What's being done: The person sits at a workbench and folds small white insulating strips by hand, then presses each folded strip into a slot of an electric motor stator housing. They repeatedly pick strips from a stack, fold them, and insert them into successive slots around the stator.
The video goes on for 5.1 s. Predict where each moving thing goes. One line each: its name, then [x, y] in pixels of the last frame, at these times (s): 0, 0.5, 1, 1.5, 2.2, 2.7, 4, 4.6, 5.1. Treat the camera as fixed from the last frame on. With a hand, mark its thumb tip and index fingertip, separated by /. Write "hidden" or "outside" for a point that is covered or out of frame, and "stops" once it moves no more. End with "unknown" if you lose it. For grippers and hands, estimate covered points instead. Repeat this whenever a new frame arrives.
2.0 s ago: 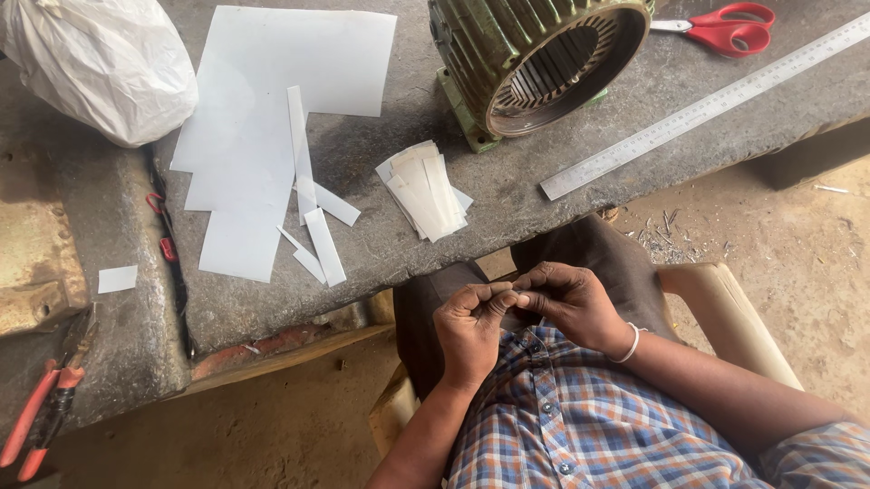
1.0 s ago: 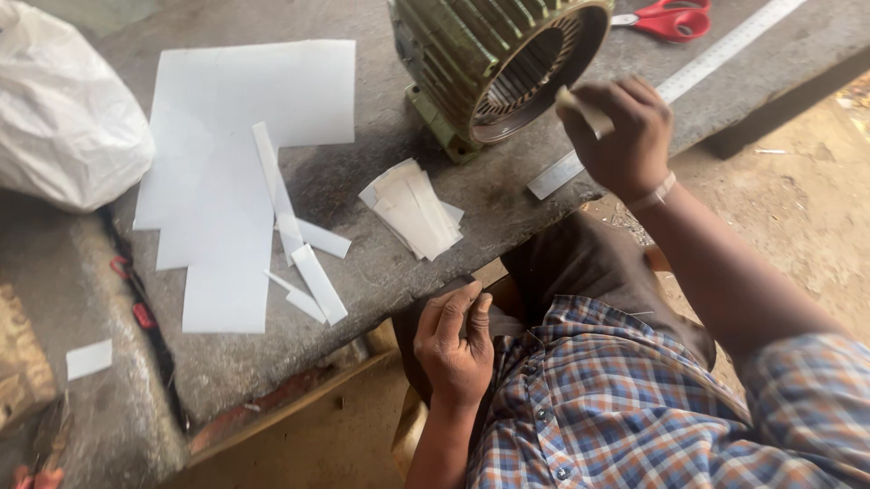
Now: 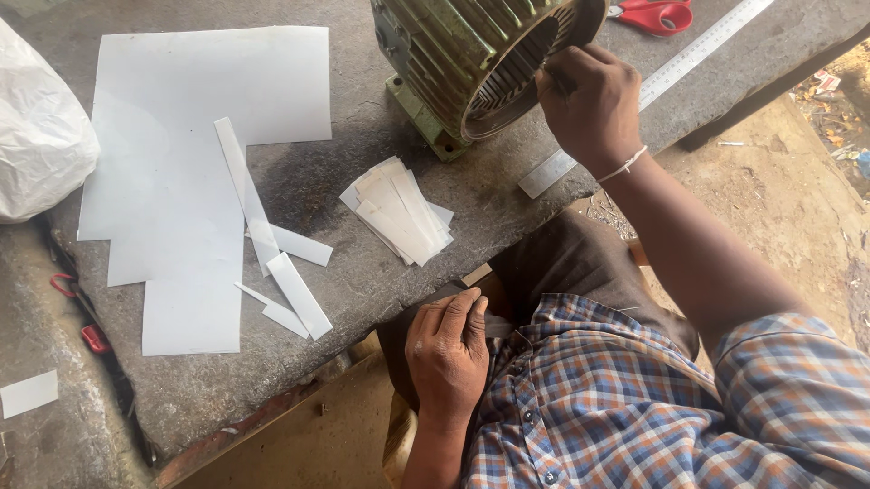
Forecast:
small white insulating strip: [549, 75] [559, 41] [550, 64] [551, 63] [554, 70] hidden hidden hidden [367, 254]
left hand: [483, 299]/[472, 291] [488, 300]/[478, 289] [489, 297]/[477, 287] [490, 297]/[478, 288] [494, 295]/[483, 288] [494, 295]/[482, 288] [492, 296]/[482, 289] [499, 296]/[492, 286] [438, 293]/[383, 269]
right hand: [546, 74]/[552, 69] [546, 70]/[555, 77] [542, 79]/[559, 86] [545, 78]/[555, 82] [552, 85]/[557, 81] [544, 76]/[559, 78] [569, 62]/[576, 62] [558, 69]/[568, 67] [571, 101]/[585, 92]

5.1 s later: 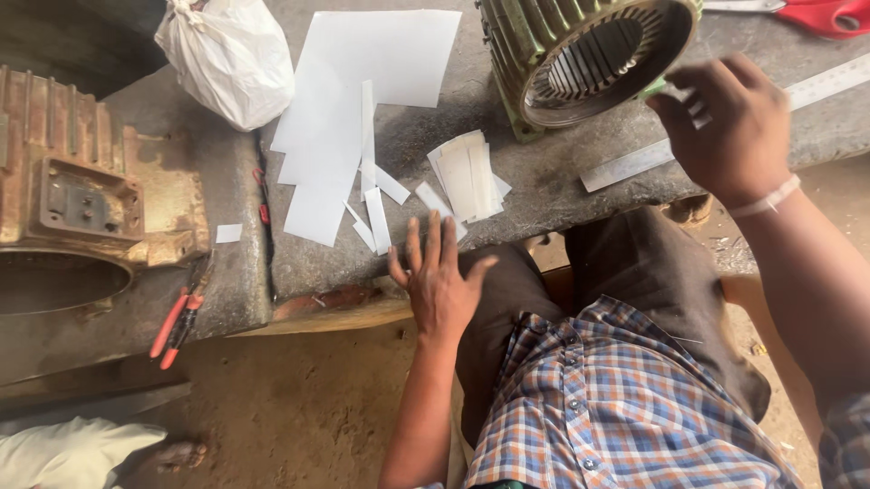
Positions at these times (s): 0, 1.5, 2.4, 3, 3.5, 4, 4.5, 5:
small white insulating strip: [439, 209] [578, 315] [583, 312] [574, 309] [572, 294] stops
left hand: [489, 258]/[450, 225] [558, 278]/[555, 269] [565, 281]/[562, 272] [563, 286]/[560, 274] [562, 275]/[560, 274] [555, 278]/[559, 275] [562, 284]/[560, 286] [565, 284]/[563, 284]
right hand: [656, 98]/[673, 90] [576, 284]/[571, 272] [576, 280]/[572, 269] [575, 276]/[575, 270] [573, 275]/[570, 270] [576, 268]/[564, 271] [574, 276]/[568, 283] [574, 282]/[564, 283]

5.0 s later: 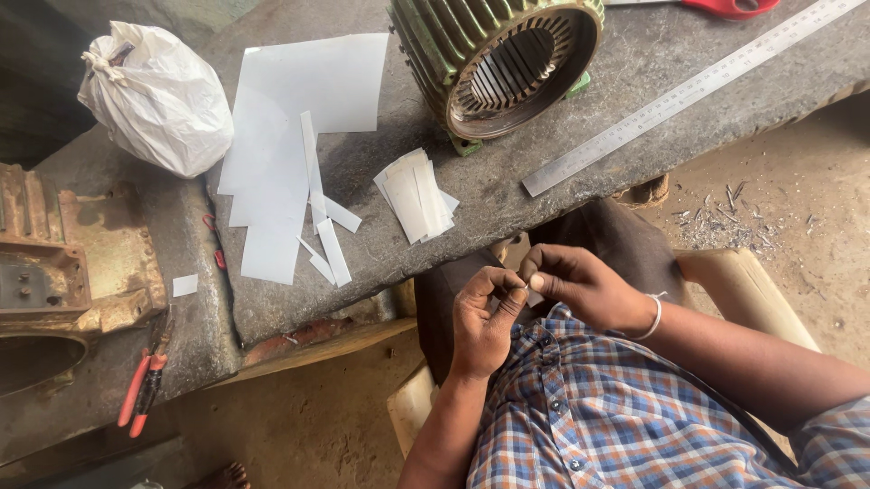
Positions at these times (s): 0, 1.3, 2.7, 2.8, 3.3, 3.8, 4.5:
small white insulating strip: [533, 295] [538, 318] [532, 309] [536, 306] [536, 302] [536, 302] hidden
left hand: [524, 289]/[522, 289] [521, 289]/[518, 277] [518, 284]/[516, 279] [523, 285]/[519, 277] [522, 287]/[521, 282] [527, 289]/[526, 291] [515, 223]/[509, 216]
right hand: [532, 286]/[524, 287] [533, 292]/[528, 282] [533, 283]/[528, 279] [533, 280]/[532, 276] [532, 281]/[529, 280] [537, 290]/[532, 289] [547, 187]/[539, 157]

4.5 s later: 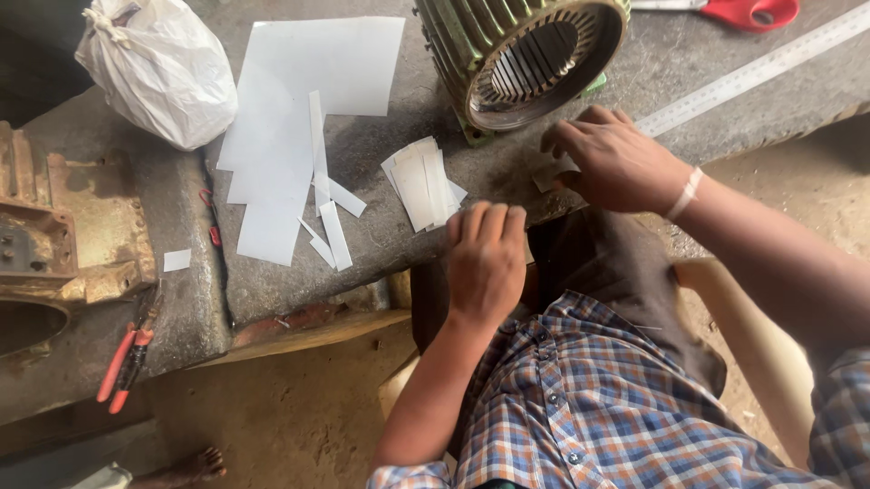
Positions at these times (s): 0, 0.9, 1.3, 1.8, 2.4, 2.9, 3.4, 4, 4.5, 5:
small white insulating strip: hidden [528, 198] [532, 199] [532, 197] [539, 192] [524, 192] [534, 192] [531, 202] [526, 205] [546, 231]
long steel ruler: [718, 92] [722, 86] [716, 78] [718, 68] [770, 69] [751, 73] [749, 70] [723, 65] [710, 61] [724, 60]
left hand: [520, 220]/[515, 213] [544, 237]/[549, 195] [543, 236]/[551, 197] [536, 233]/[529, 197] [570, 232]/[573, 212] [558, 232]/[548, 197] [580, 228]/[559, 189] [560, 227]/[563, 192] [548, 224]/[548, 195] [556, 234]/[551, 238]
right hand: [554, 186]/[549, 156] [559, 195]/[543, 172] [553, 186]/[537, 165] [557, 195]/[539, 171] [580, 149]/[576, 133] [579, 157]/[571, 142] [574, 173]/[562, 156] [571, 189]/[558, 165] [569, 194]/[550, 170] [572, 180]/[557, 146]

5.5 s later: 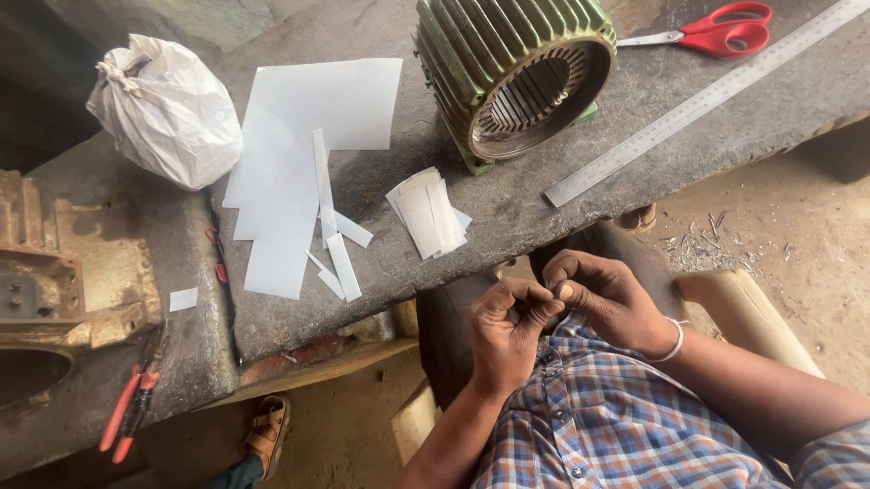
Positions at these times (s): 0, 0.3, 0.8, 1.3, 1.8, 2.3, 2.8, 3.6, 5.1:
small white insulating strip: [557, 299] [560, 297] [551, 282] [552, 291] [547, 296] [548, 302] [551, 296] [542, 287] [532, 300]
left hand: [558, 300]/[549, 296] [561, 298]/[552, 295] [552, 296]/[546, 279] [541, 305]/[532, 288] [545, 305]/[536, 291] [551, 311]/[541, 304] [547, 304]/[541, 297] [545, 300]/[538, 281] [530, 307]/[522, 300]
right hand: [561, 293]/[558, 296] [567, 294]/[565, 299] [558, 307]/[552, 285] [553, 311]/[541, 284] [556, 310]/[542, 284] [557, 313]/[543, 298] [556, 308]/[545, 292] [555, 309]/[545, 287] [534, 318]/[527, 295]

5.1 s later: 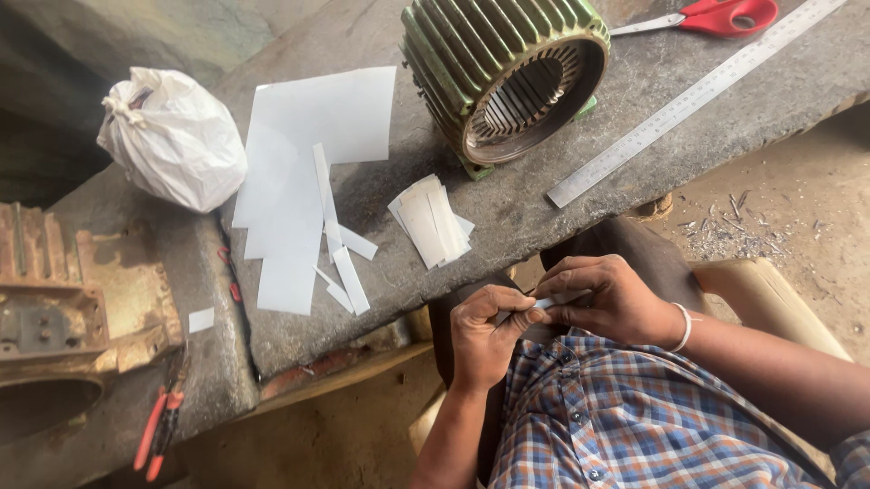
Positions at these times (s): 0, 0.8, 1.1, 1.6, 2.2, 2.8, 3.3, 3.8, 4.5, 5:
small white insulating strip: [542, 303] [533, 177] [535, 175] [528, 174] [533, 176] [536, 175] [517, 150] [513, 136] [515, 139] [506, 138]
left hand: [541, 310]/[532, 303] [505, 292]/[501, 279] [510, 296]/[506, 282] [507, 299]/[505, 284] [510, 299]/[505, 287] [510, 302]/[505, 288] [509, 302]/[504, 289] [511, 303]/[506, 288] [505, 297]/[499, 284] [496, 292]/[492, 284]
right hand: [546, 321]/[537, 298] [516, 140]/[525, 139] [523, 135]/[529, 138] [524, 130]/[528, 134] [517, 132]/[528, 138] [514, 134]/[523, 136] [514, 143]/[523, 134] [517, 146]/[521, 137] [517, 149]/[528, 152] [506, 145]/[517, 148]

